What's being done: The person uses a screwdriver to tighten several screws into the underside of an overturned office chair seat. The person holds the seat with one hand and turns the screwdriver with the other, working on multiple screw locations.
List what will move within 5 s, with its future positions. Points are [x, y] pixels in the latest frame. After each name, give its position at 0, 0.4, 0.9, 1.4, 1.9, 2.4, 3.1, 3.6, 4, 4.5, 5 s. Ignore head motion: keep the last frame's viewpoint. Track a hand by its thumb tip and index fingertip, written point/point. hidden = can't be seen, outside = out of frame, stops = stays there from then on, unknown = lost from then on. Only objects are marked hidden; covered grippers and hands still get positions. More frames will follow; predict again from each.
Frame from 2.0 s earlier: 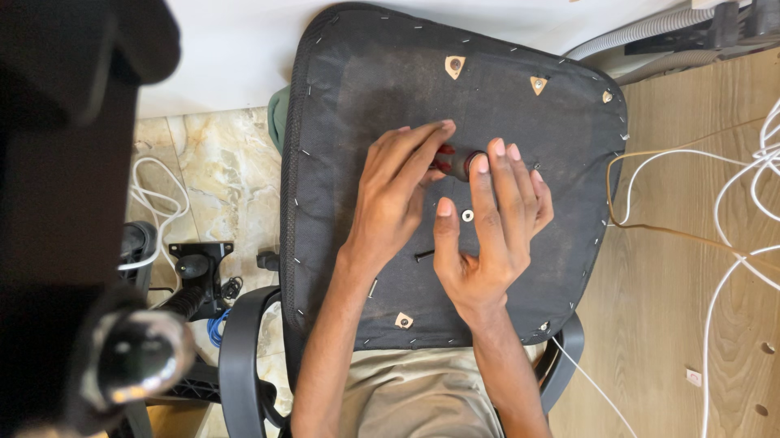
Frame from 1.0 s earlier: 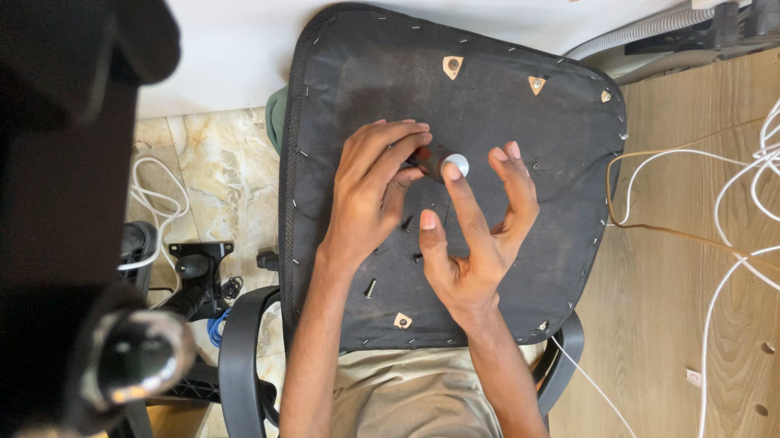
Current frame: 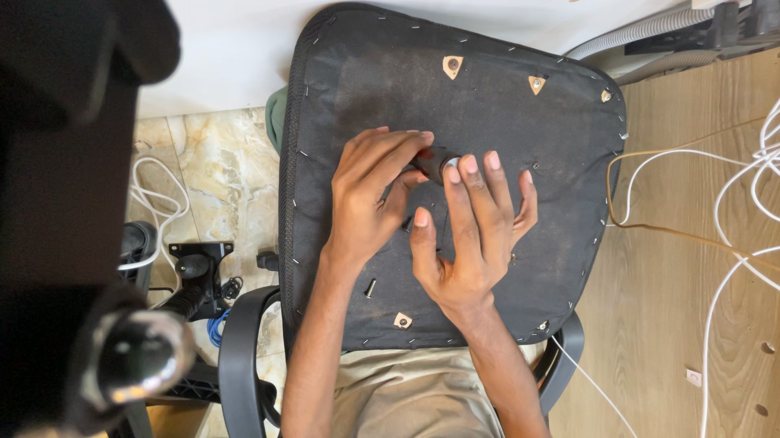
left hand: [422, 169]/[424, 133] [424, 170]/[412, 144] [418, 173]/[427, 131] [434, 165]/[412, 135] [414, 168]/[418, 135] [421, 171]/[423, 138] [418, 173]/[422, 125] [427, 170]/[412, 144] [411, 174]/[431, 125] [416, 163]/[418, 133] [406, 169]/[410, 137]
right hand: [425, 209]/[453, 172] [424, 210]/[447, 172] [424, 207]/[448, 169] [433, 207]/[458, 169] [430, 210]/[450, 172] [431, 212]/[458, 177] [417, 211]/[464, 169] stops

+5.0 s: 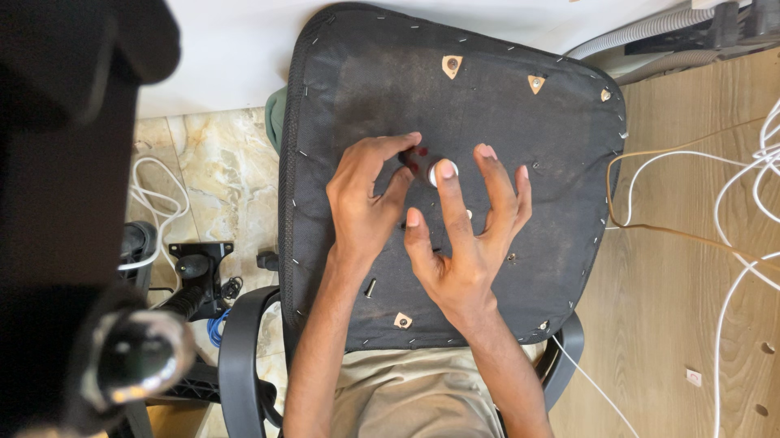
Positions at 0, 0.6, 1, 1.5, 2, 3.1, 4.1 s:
red and black screwdriver: [423, 163] [427, 164] [423, 165] [417, 164] [427, 167] [430, 168] [438, 170]
left hand: [405, 169]/[409, 137] [401, 169]/[418, 136] [413, 172]/[415, 133] [401, 168]/[405, 139] [399, 182]/[421, 128] [407, 171]/[418, 134] [422, 168]/[418, 141]
right hand: [413, 211]/[444, 168] [414, 212]/[449, 165] [414, 213]/[441, 171] [405, 215]/[429, 175] [412, 217]/[440, 178] [427, 228]/[453, 176] [434, 223]/[462, 179]

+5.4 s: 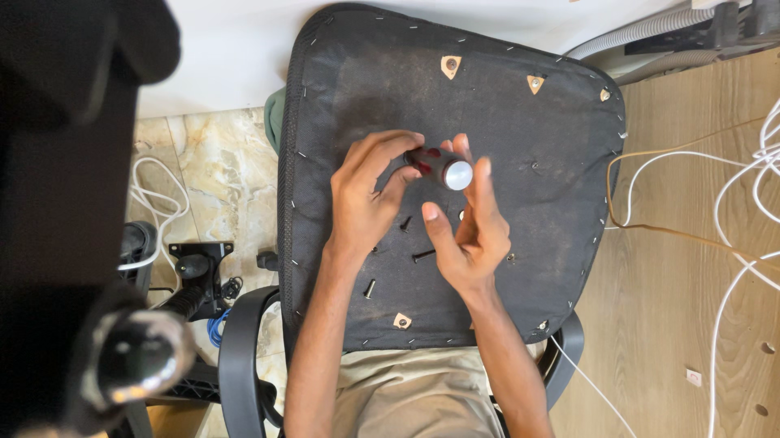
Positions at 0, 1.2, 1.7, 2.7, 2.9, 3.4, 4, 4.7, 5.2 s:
red and black screwdriver: [434, 164] [452, 157] [449, 171] [445, 173] [439, 170] [453, 200] [459, 180] [451, 176] [444, 174]
left hand: [415, 168]/[416, 137] [401, 148]/[400, 140] [388, 159]/[412, 143] [400, 154]/[408, 142] [399, 152]/[404, 146] [406, 158]/[407, 146] [399, 154]/[408, 146] [396, 157]/[409, 144] [402, 150]/[404, 144]
right hand: [432, 208]/[480, 158] [404, 154]/[412, 144] [406, 158]/[412, 146] [406, 159]/[418, 136] [413, 169]/[420, 151] [462, 174]/[462, 169] [420, 186]/[444, 155] [410, 170]/[428, 139] [404, 160]/[419, 148]

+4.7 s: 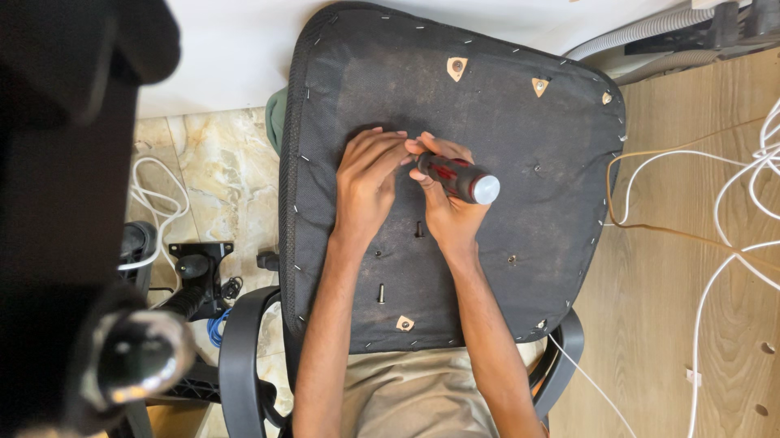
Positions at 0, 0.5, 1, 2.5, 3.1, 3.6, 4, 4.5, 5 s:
red and black screwdriver: [452, 175] [445, 173] [451, 176] [454, 170] [440, 172] [451, 180] [420, 176] [461, 187] [457, 182]
left hand: [397, 156]/[409, 143] [403, 149]/[405, 143] [394, 154]/[409, 143] [410, 151]/[410, 135] [398, 143]/[399, 119] [405, 156]/[407, 131] [391, 150]/[395, 128] [410, 155]/[408, 134] [403, 150]/[395, 123]
right hand: [411, 169]/[429, 137] [405, 159]/[420, 147] [414, 158]/[419, 139] [412, 153]/[432, 128] [400, 153]/[417, 143] [419, 159]/[414, 149] [400, 161]/[411, 148] [412, 158]/[416, 152] [412, 161]/[417, 150]

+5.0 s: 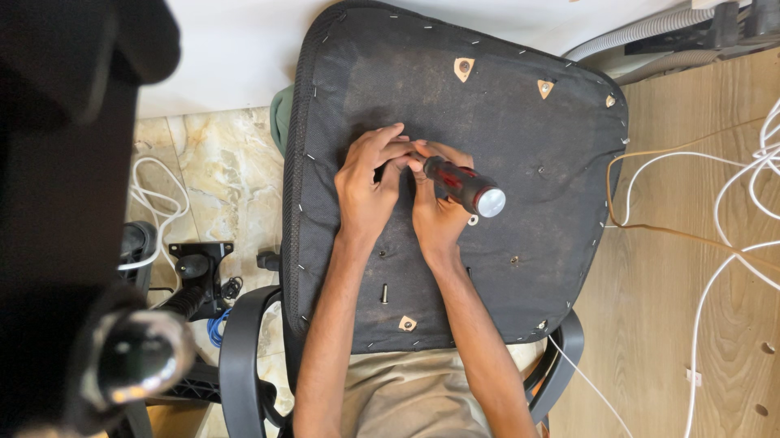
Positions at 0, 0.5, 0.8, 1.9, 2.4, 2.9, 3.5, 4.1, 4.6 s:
red and black screwdriver: [458, 183] [431, 186] [441, 188] [470, 189] [447, 192] [452, 188] [445, 193] [436, 189] [474, 184]
left hand: [404, 150]/[397, 123] [395, 149]/[393, 134] [407, 157]/[404, 134] [409, 156]/[416, 144] [412, 155]/[409, 144] [408, 152]/[409, 143] [411, 160]/[421, 140] [402, 155]/[409, 143] [411, 158]/[418, 144]

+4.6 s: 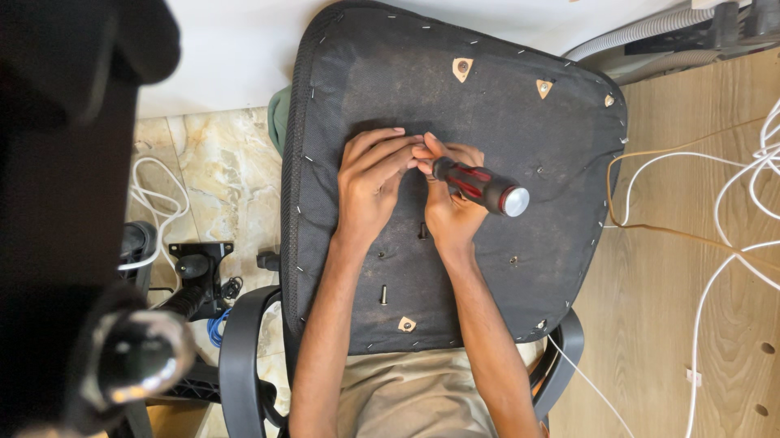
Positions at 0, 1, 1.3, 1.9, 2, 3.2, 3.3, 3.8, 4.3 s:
red and black screwdriver: [473, 184] [472, 183] [474, 196] [475, 190] [460, 181] [469, 192] [474, 186] [458, 187] [456, 193]
right hand: [418, 159]/[425, 142] [419, 161]/[421, 149] [411, 164]/[426, 144] [424, 161]/[439, 127] [416, 159]/[424, 139] [413, 162]/[425, 147] [415, 160]/[425, 147] [411, 162]/[417, 149] [409, 163]/[411, 157]

